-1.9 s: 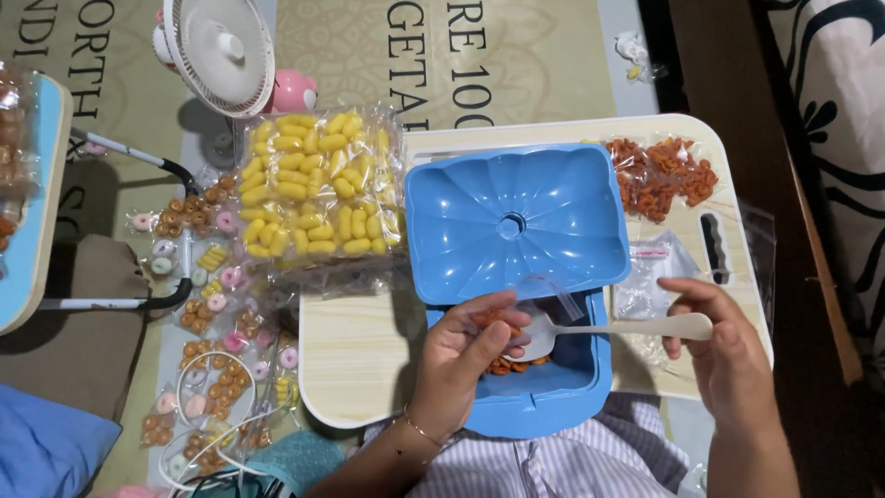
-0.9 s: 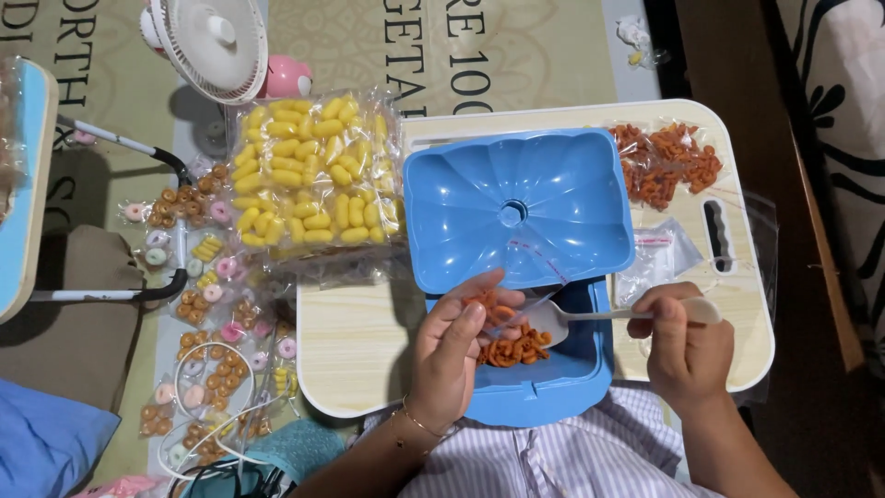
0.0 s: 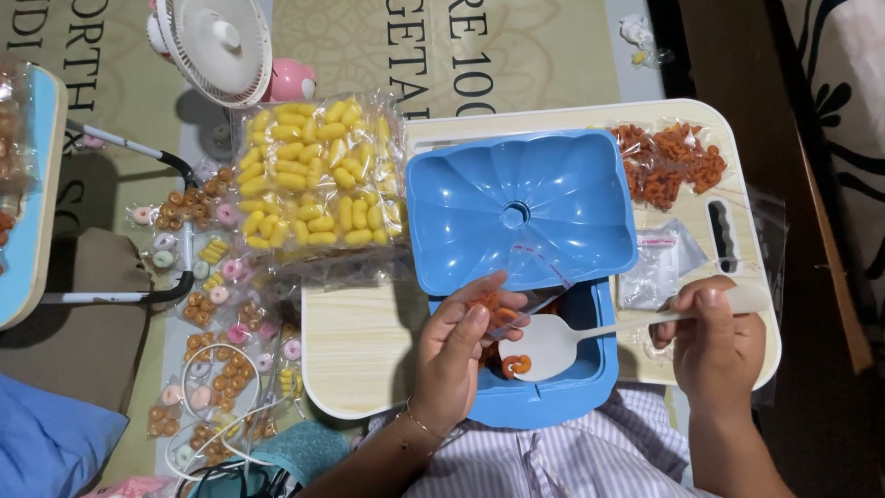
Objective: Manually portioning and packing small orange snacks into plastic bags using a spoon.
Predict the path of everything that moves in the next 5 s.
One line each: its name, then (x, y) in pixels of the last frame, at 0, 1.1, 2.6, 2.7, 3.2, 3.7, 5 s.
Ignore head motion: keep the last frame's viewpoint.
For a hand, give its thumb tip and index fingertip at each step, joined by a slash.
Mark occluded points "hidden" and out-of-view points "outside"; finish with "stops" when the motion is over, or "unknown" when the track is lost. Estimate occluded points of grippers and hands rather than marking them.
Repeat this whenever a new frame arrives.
white plastic spoon: (614, 328) (748, 302) (581, 336) (583, 340) (607, 323) (605, 320) (596, 310)
small clear bag of orange snacks: (509, 293) (528, 305) (517, 282) (518, 285) stops
left hand: (481, 313)/(500, 277) (508, 326)/(520, 280) (501, 312)/(505, 268) (501, 312)/(505, 268) (504, 314)/(508, 272) stops
right hand: (715, 290)/(689, 305) outside/(864, 372) (641, 403)/(618, 382) (647, 398)/(618, 384) (664, 360)/(648, 355) (660, 305)/(638, 327) (686, 297)/(663, 312)

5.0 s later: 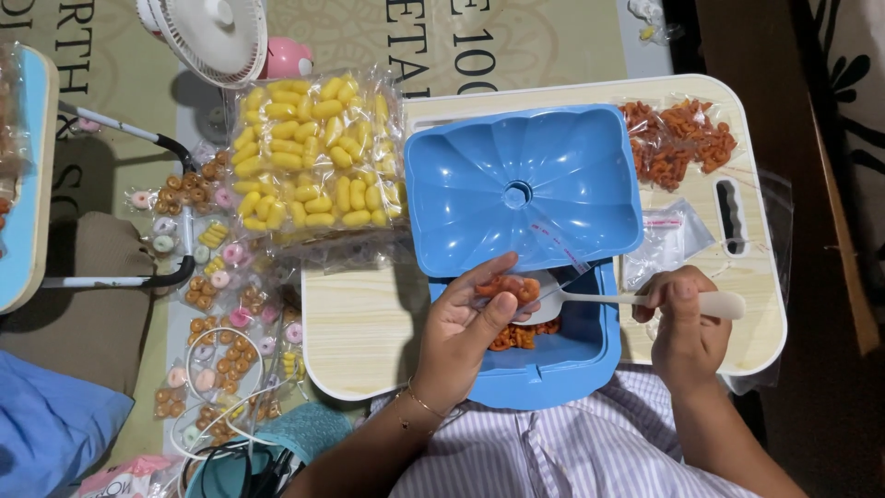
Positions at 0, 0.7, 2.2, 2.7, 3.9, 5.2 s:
white plastic spoon: (600, 297) (627, 301) (714, 325) (588, 350) (617, 306) (580, 317)
small clear bag of orange snacks: (523, 277) (521, 278) (503, 274) (502, 279) (511, 281) (511, 286)
right hand: (693, 284)/(668, 299) (721, 275)/(697, 303) outside/(848, 389) (655, 394)/(632, 372) (687, 299)/(659, 318) (635, 294)/(611, 319)

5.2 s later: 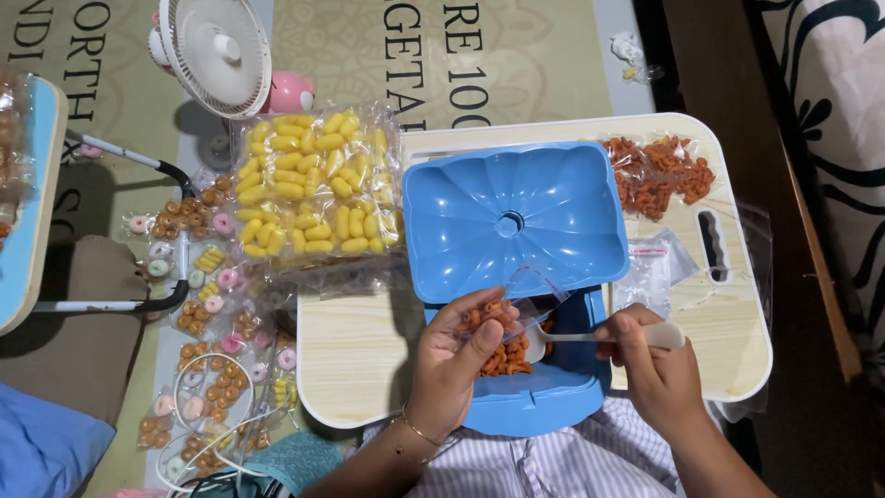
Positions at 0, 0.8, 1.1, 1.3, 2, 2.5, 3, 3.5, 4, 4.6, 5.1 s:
white plastic spoon: (571, 338) (610, 325) (611, 324) (610, 329) (598, 322) (629, 331) (709, 340) (723, 342) (704, 331) (718, 295) (677, 299)
left hand: (496, 329)/(498, 290) (490, 326)/(495, 287) (492, 326)/(496, 286) (494, 326)/(496, 286) (493, 326)/(495, 287) (490, 325)/(494, 284) (506, 336)/(487, 267) (502, 328)/(497, 280) (497, 321)/(496, 279) (508, 327)/(509, 282) (510, 328)/(512, 282)
right hand: (623, 315)/(600, 340) (695, 314)/(668, 328) (669, 338)/(656, 348) (664, 333)/(649, 347) (671, 305)/(646, 321) (720, 299)/(696, 323) (863, 316)/(820, 346) (882, 331)/(841, 350) (872, 315)/(816, 347) outside/(844, 341) (875, 356)/(800, 345)

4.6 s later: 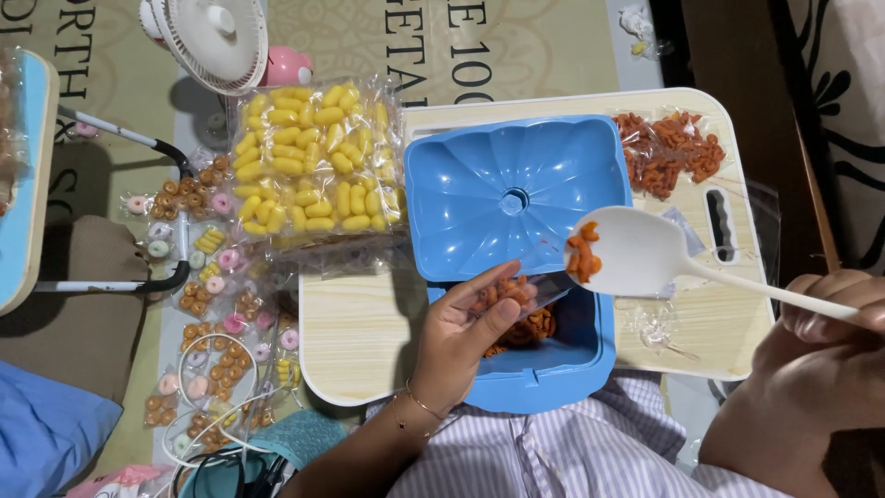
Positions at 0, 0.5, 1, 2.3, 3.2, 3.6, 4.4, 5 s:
white plastic spoon: (727, 279) (686, 282) (689, 282) (678, 312) (684, 287) (746, 297) (598, 320) (612, 326)
small clear bag of orange snacks: (520, 288) (518, 290) (517, 289) (516, 305) (515, 308) (501, 275) (491, 264) (506, 278)
left hand: (514, 308)/(514, 263) (515, 309)/(517, 264) (515, 308)/(517, 261) (513, 312)/(521, 283) (518, 315)/(522, 288) (478, 296)/(491, 256) (473, 293)/(483, 243) (497, 313)/(496, 262)
right hand: outside/(855, 326) outside/(811, 329) outside/(817, 331) (868, 434)/(797, 373) (862, 295)/(796, 311) (882, 332)/(841, 351) (653, 333)/(636, 318) (632, 379)/(637, 354)

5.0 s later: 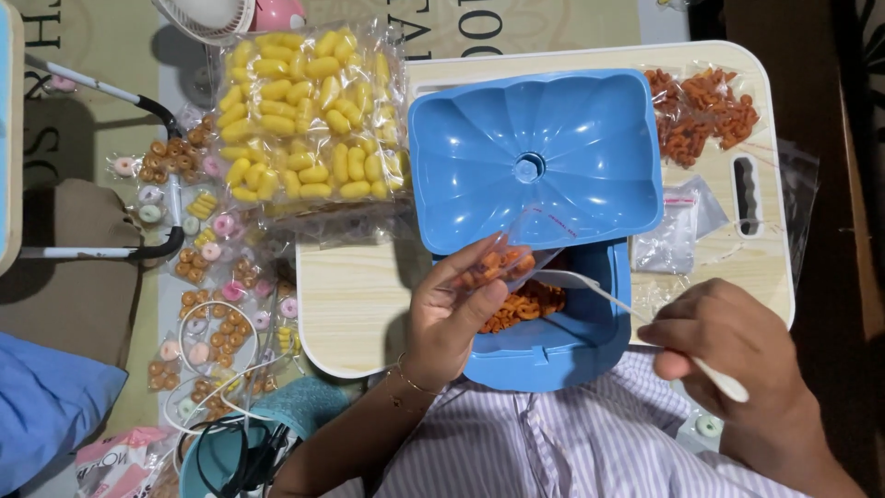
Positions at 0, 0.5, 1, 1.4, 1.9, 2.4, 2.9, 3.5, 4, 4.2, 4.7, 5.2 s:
white plastic spoon: (625, 307) (600, 284) (603, 287) (590, 287) (586, 302) (647, 286) (699, 300) (703, 304) (632, 279) stops
small clear bag of orange snacks: (512, 255) (506, 250) (507, 252) (506, 253) (506, 253) (504, 246) (499, 240) (502, 240) (503, 243) (563, 246) (583, 260) (587, 258)
left hand: (500, 292)/(501, 237) (495, 283)/(497, 231) (495, 285)/(499, 233) (494, 284)/(498, 233) (494, 284)/(498, 233) (485, 288)/(488, 219) (453, 274)/(487, 210) (456, 274)/(489, 213) (493, 282)/(494, 220) (541, 287)/(551, 230) (589, 313)/(586, 246) (583, 296)/(590, 259)
right hand: (645, 364)/(650, 337) (655, 279)/(644, 288) (675, 272)/(653, 283) (664, 284)/(648, 289) (657, 301)/(640, 308) (763, 265)/(741, 279) (866, 275)/(817, 301) (853, 292)/(809, 308) (796, 294)/(786, 239) (713, 310)/(724, 256) (619, 286)/(617, 260) (610, 287)/(618, 261)

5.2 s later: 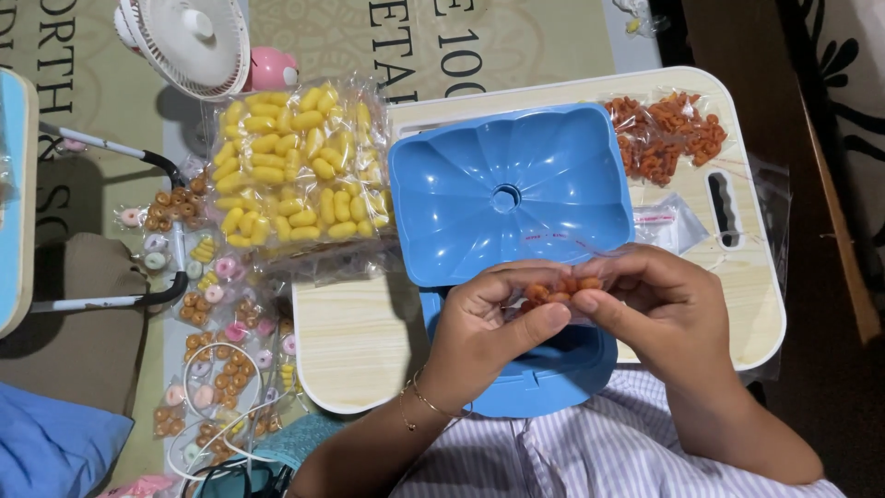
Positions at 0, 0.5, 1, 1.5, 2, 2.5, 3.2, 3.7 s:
white plastic spoon: (595, 301) (595, 301) (582, 297) (553, 326) (558, 314) (557, 307) (603, 313) hidden
small clear bag of orange snacks: (559, 279) (457, 262) (443, 282) (446, 283) (446, 285) (447, 285) (447, 281) (519, 307)
left hand: (556, 317)/(562, 280) (445, 294)/(461, 250) (434, 315)/(441, 271) (436, 314)/(444, 274) (437, 317)/(445, 277) (437, 316)/(447, 277) (436, 313)/(447, 275) (503, 333)/(518, 293)
right hand: (586, 306)/(591, 280) (762, 301)/(822, 223) (679, 318)/(651, 308) (614, 350)/(611, 354) (631, 320)/(619, 327) (633, 317)/(620, 317) (706, 292)/(691, 304) unknown

